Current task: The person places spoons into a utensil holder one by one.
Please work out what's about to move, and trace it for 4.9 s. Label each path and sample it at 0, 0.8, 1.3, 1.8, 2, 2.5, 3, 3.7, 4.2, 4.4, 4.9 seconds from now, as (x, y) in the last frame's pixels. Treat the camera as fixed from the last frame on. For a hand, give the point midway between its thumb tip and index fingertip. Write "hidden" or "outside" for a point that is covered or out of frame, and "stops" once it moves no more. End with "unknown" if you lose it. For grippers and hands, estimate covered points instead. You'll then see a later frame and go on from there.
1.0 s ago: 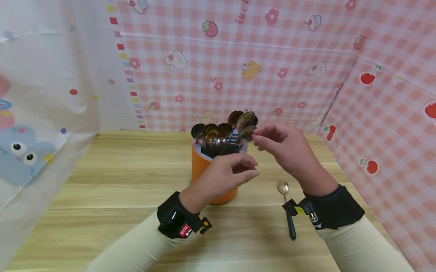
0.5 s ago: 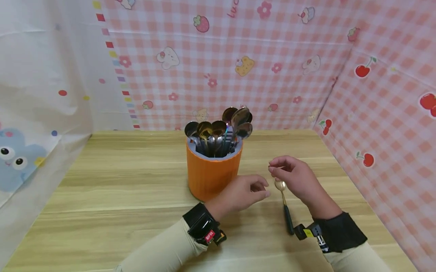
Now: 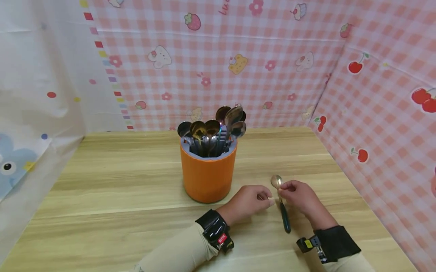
gold spoon with dark green handle: (281, 202) (280, 202) (276, 199) (273, 191) (272, 191) (268, 174) (258, 139) (214, 124) (213, 134) (214, 140) (215, 142)
left hand: (269, 197) (272, 205) (275, 209) (270, 204) (269, 203) (265, 186) (255, 157) (215, 142) (212, 144) stops
right hand: (276, 188) (274, 195) (270, 190) (269, 183) (268, 179) (267, 163) (256, 127) (214, 115) (212, 120) (213, 119) (215, 118)

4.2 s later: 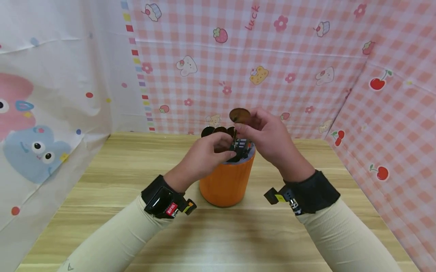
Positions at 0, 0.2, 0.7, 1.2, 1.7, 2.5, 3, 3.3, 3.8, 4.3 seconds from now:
gold spoon with dark green handle: (236, 139) (236, 145) (236, 146) (245, 151) (249, 153) (249, 153) (249, 153) (258, 151) (287, 147) (314, 142)
orange utensil holder with spoons: (225, 174) (225, 174) (225, 174) (225, 174) (225, 174) (226, 174) (227, 174) (235, 172) (261, 167) (286, 161)
left hand: (233, 148) (232, 149) (231, 147) (231, 149) (220, 150) (204, 170) (207, 172) (215, 170) (238, 165) (262, 160)
right hand: (235, 125) (237, 125) (239, 124) (243, 134) (262, 135) (245, 169) (246, 173) (253, 177) (262, 202) (268, 211)

